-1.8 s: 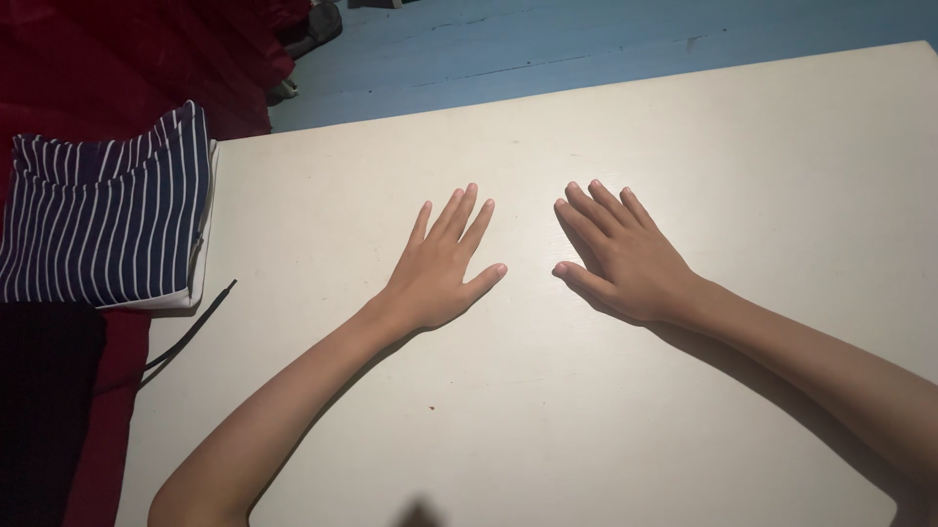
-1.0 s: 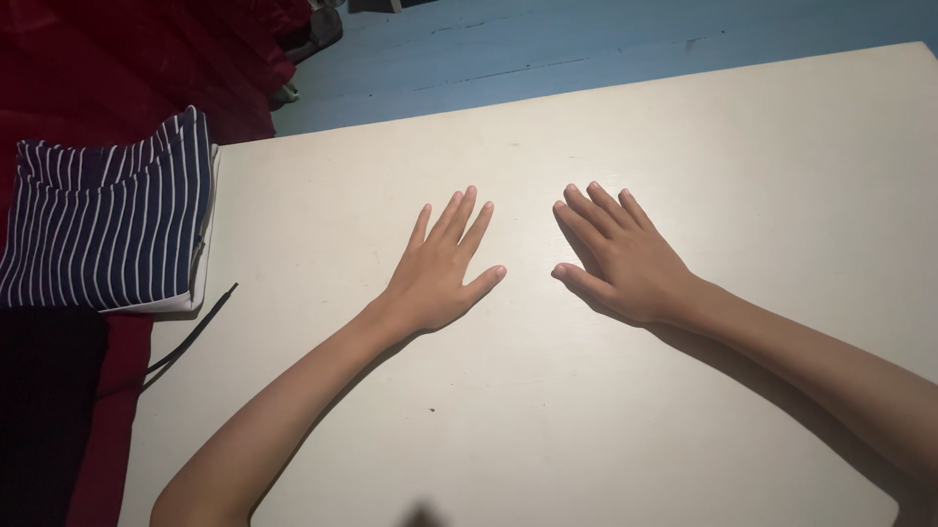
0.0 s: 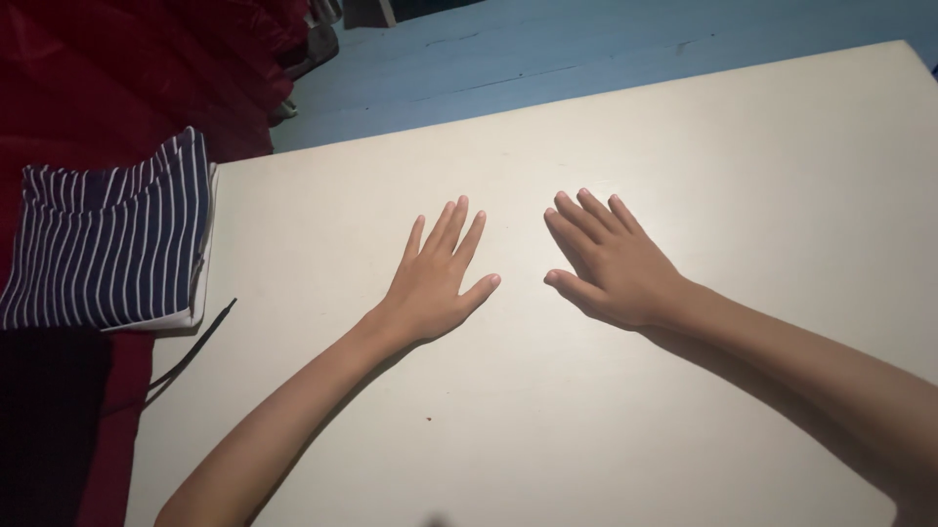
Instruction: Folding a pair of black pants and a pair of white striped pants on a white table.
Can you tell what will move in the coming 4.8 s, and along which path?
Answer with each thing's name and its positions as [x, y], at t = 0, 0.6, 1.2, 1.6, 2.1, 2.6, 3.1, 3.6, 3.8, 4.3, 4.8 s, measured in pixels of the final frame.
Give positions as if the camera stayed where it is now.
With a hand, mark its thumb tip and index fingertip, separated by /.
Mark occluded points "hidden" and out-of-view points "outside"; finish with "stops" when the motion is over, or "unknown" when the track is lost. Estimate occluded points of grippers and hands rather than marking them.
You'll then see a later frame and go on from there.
white striped pants: hidden hidden outside outside outside outside outside outside [922, 166] [559, 135] [533, 106]
left hand: [496, 280]/[479, 212] [574, 277]/[567, 207] [929, 376]/outside outside outside outside outside [748, 209]/[714, 140] [579, 176]/[545, 133] [440, 258]/[431, 201] [461, 200]/[443, 133]
right hand: [552, 276]/[556, 211] [612, 304]/[607, 240] outside outside outside outside outside [771, 437]/[750, 339] [708, 351]/[700, 294] [582, 234]/[582, 179] [570, 128]/[589, 88]

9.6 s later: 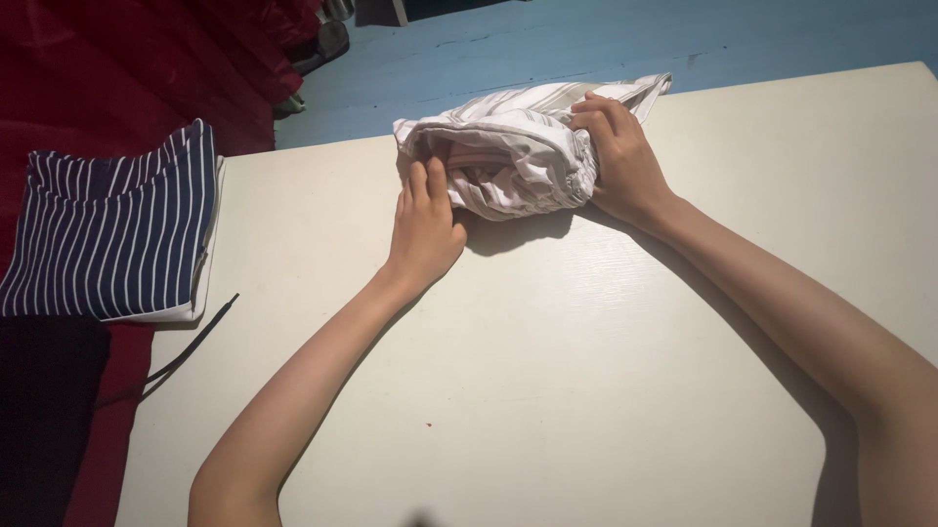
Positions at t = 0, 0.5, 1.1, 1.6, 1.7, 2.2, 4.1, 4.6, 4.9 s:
white striped pants: [513, 148] [525, 155] [579, 257] [588, 230] [586, 215] [553, 214] [565, 79] [558, 254] [557, 290]
left hand: [451, 224]/[429, 158] [461, 208]/[424, 130] [453, 210]/[472, 154] [381, 130]/[428, 111] [370, 122]/[396, 101] [376, 249]/[383, 226] [322, 99]/[335, 88] [416, 380]/[420, 363] [479, 464]/[446, 437]
right hand: [559, 171]/[573, 128] [564, 188]/[581, 165] [707, 427]/[695, 400] [797, 344]/[781, 280] [826, 311]/[818, 245] [903, 213]/[894, 184] unknown

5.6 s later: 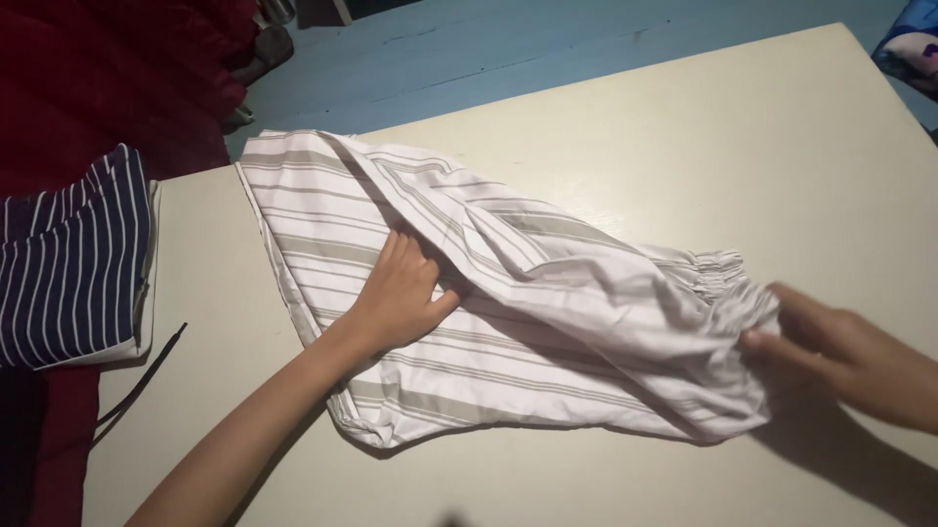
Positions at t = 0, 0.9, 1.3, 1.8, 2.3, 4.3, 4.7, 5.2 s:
white striped pants: [506, 300] [557, 285] [539, 264] [516, 257] [509, 255] [519, 144] [531, 211] [533, 197]
left hand: [453, 292]/[425, 284] [477, 287]/[457, 220] [463, 256]/[443, 187] [282, 209]/[253, 206] [301, 205]/[288, 203] [290, 182]/[282, 152] [398, 358]/[397, 332] [416, 300]/[412, 289]
right hand: [744, 340]/[747, 324] [845, 269]/[831, 273] [819, 239]/[872, 204] [738, 233]/[748, 188] [414, 156]/[421, 122] outside [679, 210]/[683, 201] [632, 210]/[657, 193]

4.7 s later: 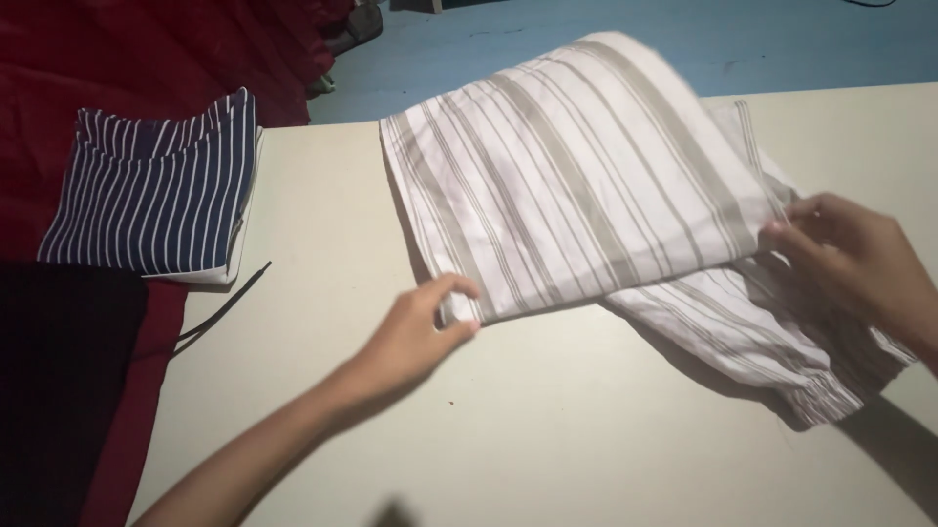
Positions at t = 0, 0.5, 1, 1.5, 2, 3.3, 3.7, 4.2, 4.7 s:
white striped pants: [623, 212] [626, 199] [566, 114] [551, 79] [525, 88] [516, 58] [536, 98] [566, 239] [565, 268]
left hand: [471, 331]/[470, 307] [493, 280]/[489, 269] [421, 121]/[415, 115] [396, 88]/[398, 85] [369, 85]/[369, 74] [371, 40]/[348, 18] [378, 83]/[377, 59] [436, 363]/[435, 344] [430, 410]/[399, 351]
right hand: [774, 236]/[775, 229] [722, 229]/[751, 217] [614, 68]/[628, 61] [587, 12]/[601, 10] [568, 85]/[579, 83] outside/[647, 4] [743, 63]/[752, 21] [758, 325]/[763, 329] [758, 357]/[755, 374]

